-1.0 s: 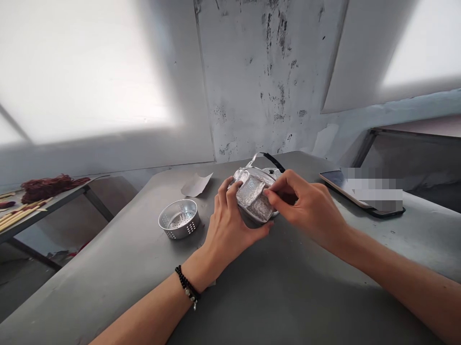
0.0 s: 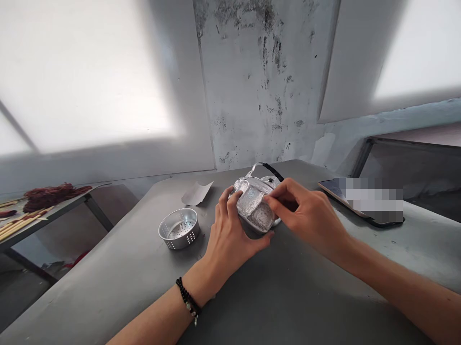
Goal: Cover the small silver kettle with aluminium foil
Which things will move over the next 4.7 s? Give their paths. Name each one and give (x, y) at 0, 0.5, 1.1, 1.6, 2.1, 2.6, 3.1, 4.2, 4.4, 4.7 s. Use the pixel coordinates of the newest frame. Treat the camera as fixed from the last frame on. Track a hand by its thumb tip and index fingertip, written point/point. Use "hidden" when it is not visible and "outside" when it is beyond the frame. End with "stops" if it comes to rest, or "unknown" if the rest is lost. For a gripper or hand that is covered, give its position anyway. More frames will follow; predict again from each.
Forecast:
small folded silver-grey piece: hidden hidden (267, 193) (265, 196) (261, 200) (256, 209) (255, 207) (251, 207) (252, 212) (252, 211)
left hand: (266, 235)/(242, 193) (266, 234)/(243, 193) (260, 227)/(236, 191) (261, 229)/(236, 191) (267, 236)/(241, 193) stops
right hand: (266, 201)/(270, 206) (266, 204)/(268, 209) (273, 196)/(273, 198) (273, 198)/(269, 196) (278, 204)/(264, 207) (270, 208)/(262, 213) (265, 210)/(258, 212) (266, 210)/(256, 215) stops

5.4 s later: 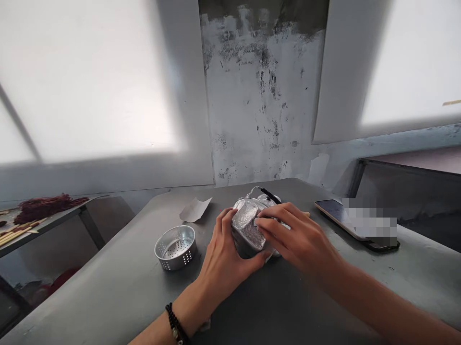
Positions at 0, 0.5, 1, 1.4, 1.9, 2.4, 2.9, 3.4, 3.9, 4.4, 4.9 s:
small silver kettle: (251, 225) (251, 225) (251, 224) (250, 225) (251, 225) (250, 219) (248, 216) (247, 218) (248, 221) stops
small folded silver-grey piece: (256, 221) (258, 220) (258, 217) (258, 215) (265, 211) (258, 204) (259, 206) (259, 208) (259, 211) (258, 210) (259, 221)
left hand: (264, 251)/(240, 211) (264, 252)/(239, 211) (262, 252)/(239, 210) (259, 257)/(237, 210) (259, 264)/(234, 210) (242, 243)/(230, 213) (256, 244)/(232, 211) (263, 244)/(235, 210) (259, 249)/(233, 206) (262, 252)/(234, 206) (263, 251)/(234, 207)
right hand: (269, 221)/(257, 224) (268, 222)/(262, 219) (268, 221)/(263, 220) (265, 222)/(257, 212) (271, 220)/(263, 210) (271, 213)/(259, 206) (267, 221)/(254, 218) (261, 229)/(249, 225) (272, 215)/(259, 213) (269, 216)/(258, 211) (267, 232)/(262, 225)

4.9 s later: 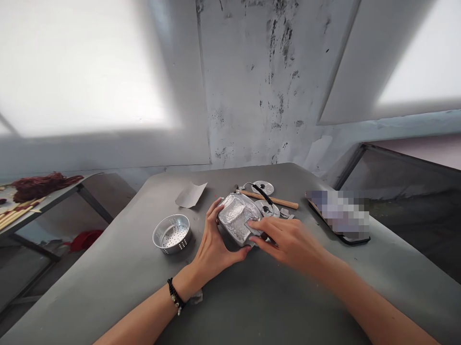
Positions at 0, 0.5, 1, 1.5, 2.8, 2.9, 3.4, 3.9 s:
small folded silver-grey piece: (249, 224) (247, 227) (248, 225) (248, 222) (244, 234) (248, 224) (245, 237) hidden
left hand: (249, 247)/(226, 207) (246, 245)/(225, 206) (245, 246)/(226, 207) (243, 244)/(224, 207) (242, 248)/(224, 208) (243, 250)/(224, 208) (244, 255)/(224, 210) (245, 258)/(225, 212)
right hand: (255, 236)/(251, 228) (254, 236)/(249, 237) (252, 237)/(247, 236) (251, 235)/(245, 235) (253, 239)/(244, 240) (254, 236)/(246, 237) (252, 244)/(242, 243) (250, 250)/(241, 253)

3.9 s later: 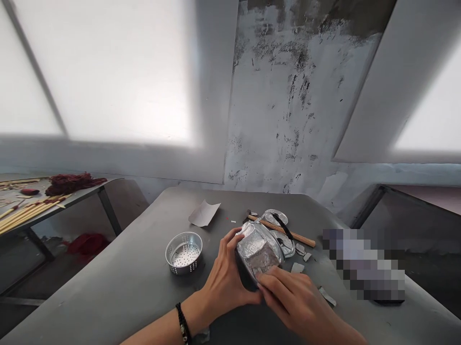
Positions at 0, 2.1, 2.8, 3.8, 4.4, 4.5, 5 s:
right hand: (271, 284)/(261, 286) (280, 274)/(270, 269) (275, 274)/(260, 263) (276, 269)/(263, 269) (270, 268)/(263, 268) (268, 269)/(262, 269) (279, 263)/(271, 264)

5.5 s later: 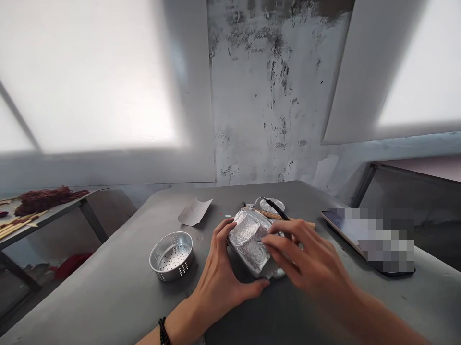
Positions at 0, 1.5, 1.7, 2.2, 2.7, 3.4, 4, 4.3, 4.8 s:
small folded silver-grey piece: hidden hidden hidden hidden hidden (275, 237) (261, 261) (266, 259) (273, 254)
left hand: (260, 283)/(236, 227) (258, 282)/(235, 227) (260, 284)/(236, 227) (260, 282)/(237, 227) (260, 280)/(237, 226) (257, 276)/(238, 228) (252, 270)/(250, 238) (250, 271)/(254, 240) (246, 272)/(258, 242)
right hand: (273, 246)/(263, 249) (266, 256)/(272, 265) (266, 256)/(271, 268) (268, 255)/(271, 270) (269, 258)/(274, 271) (280, 243)/(280, 240) (268, 265)/(277, 278) (272, 262)/(277, 274) (277, 264)/(280, 272)

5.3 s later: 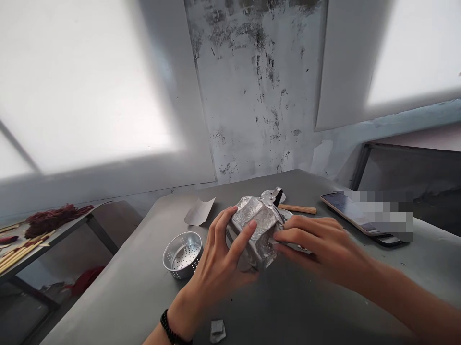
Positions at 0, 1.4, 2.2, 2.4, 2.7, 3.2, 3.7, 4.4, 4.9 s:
small folded silver-grey piece: (273, 239) hidden hidden hidden hidden hidden (286, 211) (270, 236) (283, 215)
right hand: (280, 246)/(283, 250) (279, 248)/(284, 256) (282, 242)/(286, 251) (281, 241)/(283, 247) (280, 244)/(282, 249) (279, 229)/(275, 221) (287, 223)/(286, 225) (284, 229)/(283, 236) (284, 226)/(285, 228)

